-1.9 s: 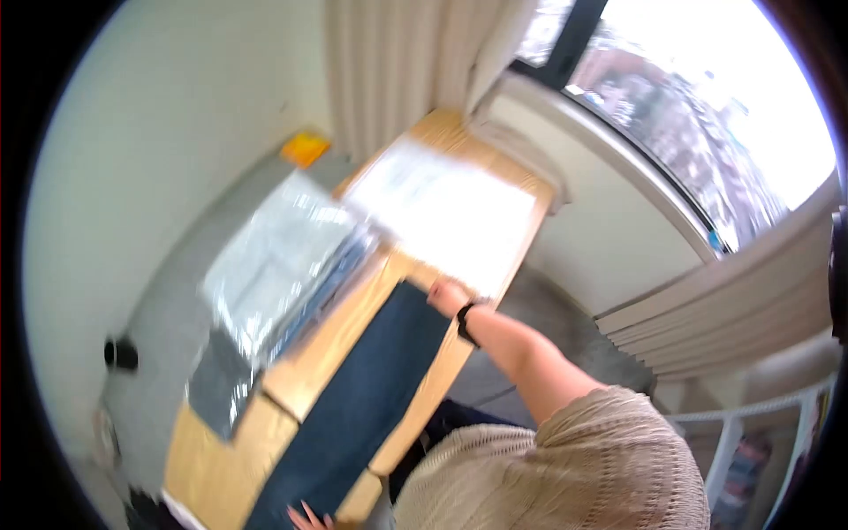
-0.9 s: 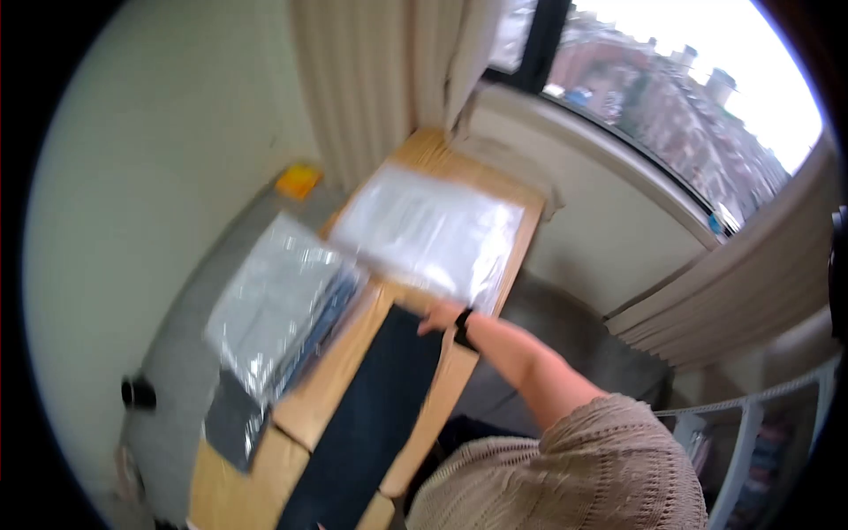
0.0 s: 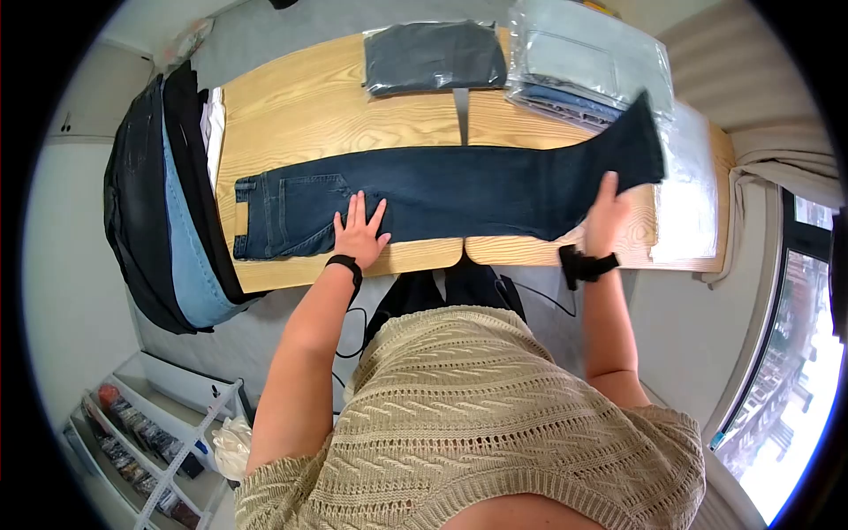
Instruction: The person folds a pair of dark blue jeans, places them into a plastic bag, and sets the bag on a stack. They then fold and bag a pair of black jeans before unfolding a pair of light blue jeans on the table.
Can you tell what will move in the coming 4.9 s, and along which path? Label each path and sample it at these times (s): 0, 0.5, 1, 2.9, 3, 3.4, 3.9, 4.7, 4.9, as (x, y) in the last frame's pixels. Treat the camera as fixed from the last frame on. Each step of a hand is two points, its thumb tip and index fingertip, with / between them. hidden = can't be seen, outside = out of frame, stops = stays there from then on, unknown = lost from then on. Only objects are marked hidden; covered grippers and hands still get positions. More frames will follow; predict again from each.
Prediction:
dark blue jeans: (437, 192) (375, 198) (373, 197) (469, 185) (463, 192) (459, 193) (463, 187) stops
left hand: (386, 233)/(383, 197) (386, 235)/(380, 202) (387, 236)/(379, 202) (479, 211)/(488, 197) (438, 212)/(446, 194) (423, 228)/(431, 198) (425, 226)/(432, 197) (492, 234)/(483, 188) (482, 227)/(479, 185)
right hand: (604, 171)/(602, 190) (429, 227)/(413, 203) (416, 229)/(402, 205) (395, 237)/(395, 221) (396, 226)/(392, 208) (515, 234)/(520, 228) (527, 203)/(529, 203) (541, 187)/(534, 190) (540, 182)/(534, 186)

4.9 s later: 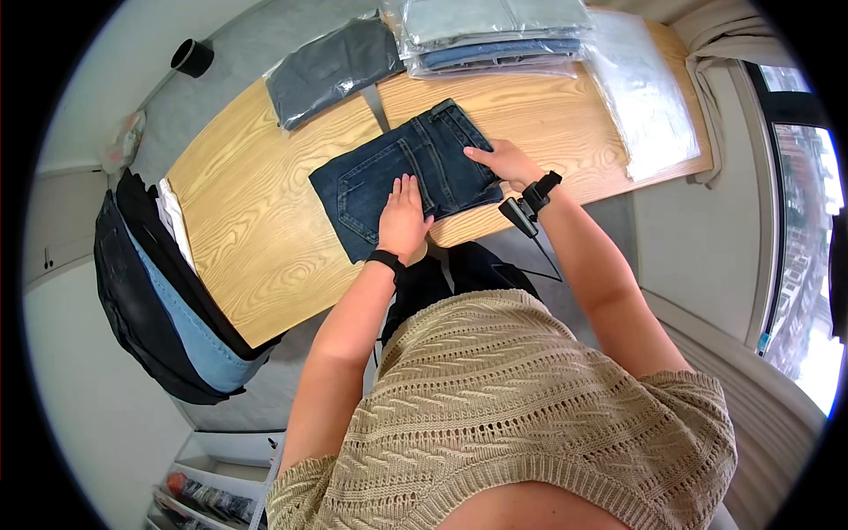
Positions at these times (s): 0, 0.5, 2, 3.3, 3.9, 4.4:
left hand: (432, 212)/(412, 174) (422, 205)/(412, 174) (414, 207)/(417, 176) (399, 240)/(397, 204) unknown
right hand: (467, 146)/(467, 152) (459, 197)/(449, 157) (476, 191)/(448, 179) (618, 127)/(632, 116) (624, 122)/(628, 119) (619, 118)/(620, 114)

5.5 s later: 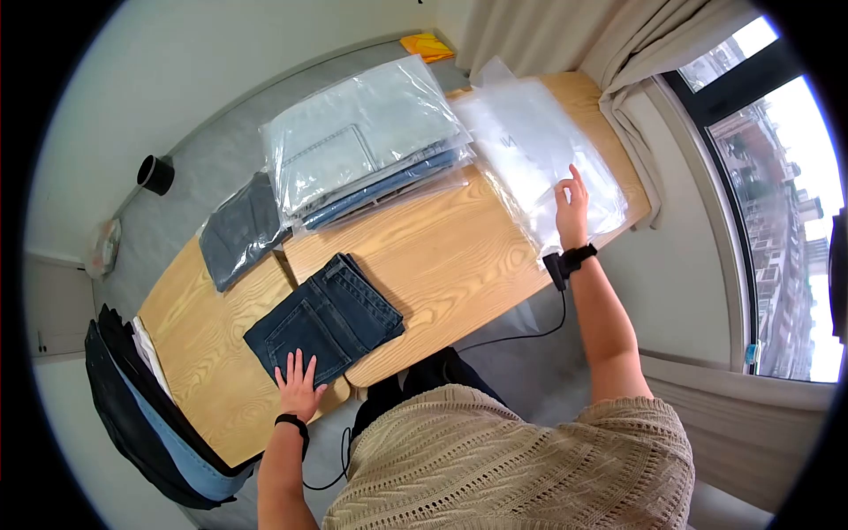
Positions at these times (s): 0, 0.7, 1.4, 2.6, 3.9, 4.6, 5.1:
dark blue jeans: (325, 322) (325, 322) (325, 322) (322, 341) (267, 384) (271, 362) (278, 367)
clear plastic bag: (537, 159) (289, 417) (205, 367) (199, 384) stops
left hand: (324, 386)/(311, 354) (274, 405)/(266, 371) (172, 404)/(171, 399) (290, 395)/(283, 383) (266, 425)/(248, 424) (309, 392)/(276, 371) (262, 416)/(256, 410)
right hand: (558, 185)/(559, 185) (290, 478)/(292, 473) (272, 390)/(259, 365) (361, 327)/(356, 302) (300, 368)/(280, 364) (283, 372)/(296, 346) (285, 380)/(283, 360)

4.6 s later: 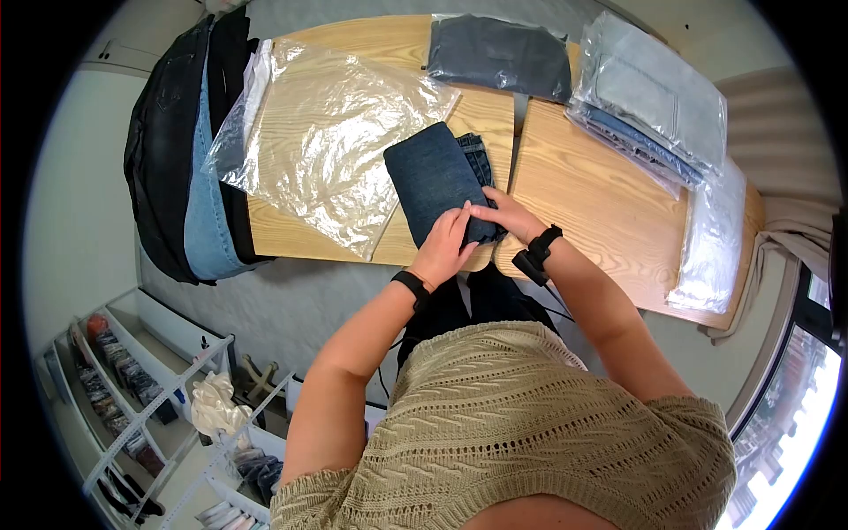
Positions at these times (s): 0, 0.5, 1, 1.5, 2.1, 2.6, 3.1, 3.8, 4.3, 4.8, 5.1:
dark blue jeans: (441, 183) (445, 195) (479, 202) (416, 233) (414, 259) (353, 201) (362, 214) (377, 215) (323, 166) (291, 143) (295, 142)
clear plastic bag: (334, 143) (334, 143) (320, 150) (309, 154) (301, 189) (318, 194) (321, 192) (345, 196) (332, 173) (315, 167) (308, 181)
left hand: (474, 242)/(467, 198) (399, 228)/(398, 218) (370, 233)/(368, 224) (344, 243)/(343, 207) (359, 268)/(362, 227) (379, 287)/(397, 254) (378, 287)/(385, 260) (417, 293)/(419, 263) (414, 288)/(414, 264) (414, 287)/(414, 261) (392, 322)/(397, 315)
right hand: (471, 204)/(480, 189) (472, 214)/(471, 193) (516, 238)/(514, 202) (466, 263)/(464, 226) (448, 265)/(437, 227) (390, 228)/(398, 190) (397, 184)/(411, 170) (408, 224)/(409, 223) (353, 174)/(354, 175) (316, 145)/(324, 150) (351, 184)/(341, 186)

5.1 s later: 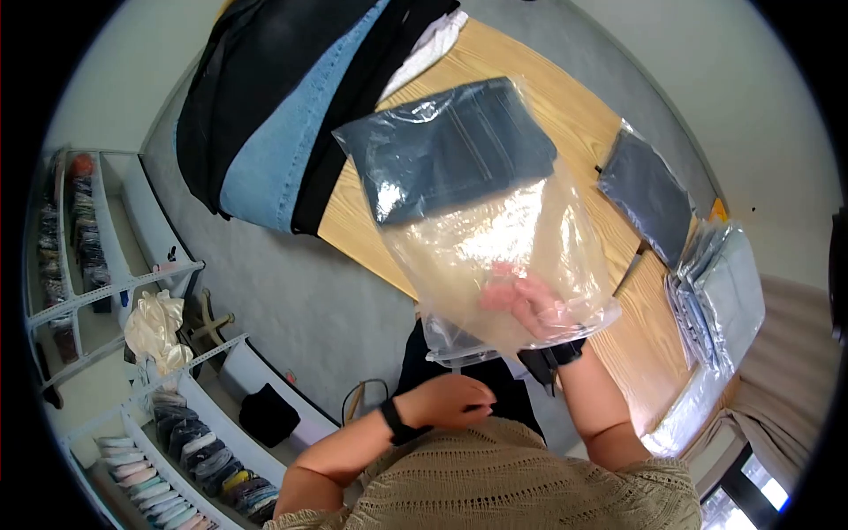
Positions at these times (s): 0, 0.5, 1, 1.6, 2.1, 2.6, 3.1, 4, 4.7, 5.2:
dark blue jeans: (448, 150) (448, 150) (480, 185) (546, 450) (673, 277) (577, 283) (579, 277) stops
clear plastic bag: (474, 223) (486, 236) (528, 294) (654, 498) (619, 335) (510, 315) (513, 277) (513, 268) (505, 289) (523, 296)
left hand: (484, 411)/(488, 404) (431, 332)/(432, 344) (355, 338)/(364, 356) (295, 456)/outside (371, 261)/(373, 294) (361, 333)/(359, 350) (449, 268)/(462, 262) (421, 246)/(453, 243) (412, 234)/(413, 247) (404, 286)/(423, 262)
right hand: (532, 269)/(504, 252) (613, 266)/(609, 263) (651, 296)/(640, 305) (812, 388)/(797, 398) (689, 408)/(671, 414) (554, 429)/(537, 436) (543, 301)/(543, 294) (567, 332)/(555, 306) (585, 332)/(572, 327) (586, 366)/(585, 347)

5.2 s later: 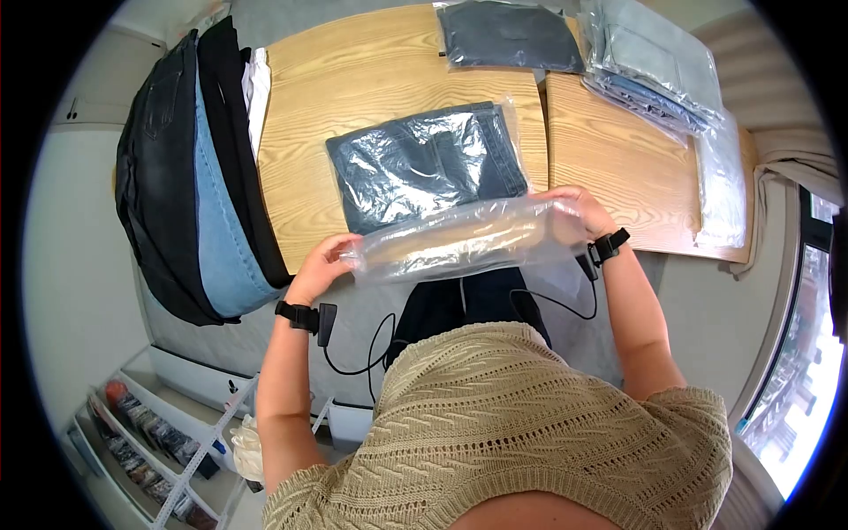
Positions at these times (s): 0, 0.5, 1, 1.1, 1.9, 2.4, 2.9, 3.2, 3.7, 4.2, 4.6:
clear plastic bag: (444, 192) (431, 163) (438, 162) (437, 163) (432, 167) (432, 163) stops
left hand: (355, 259)/(356, 231) (336, 189)/(347, 203) (337, 219)/(346, 228) (337, 217)/(345, 228) (339, 206)/(349, 214) (417, 192)/(413, 157) (418, 190)/(414, 156) (418, 190)/(415, 155) (412, 190)/(413, 156) (411, 188)/(413, 154) (396, 198)/(399, 166)
right hand: (553, 205)/(540, 190) (534, 135)/(525, 157) (545, 182)/(537, 192) (550, 177)/(539, 191) (535, 144)/(537, 147) (436, 182)/(428, 151) (434, 177)/(428, 148) (501, 153)/(502, 126) (435, 177)/(427, 149) (434, 176)/(426, 148) (469, 171)/(461, 144)

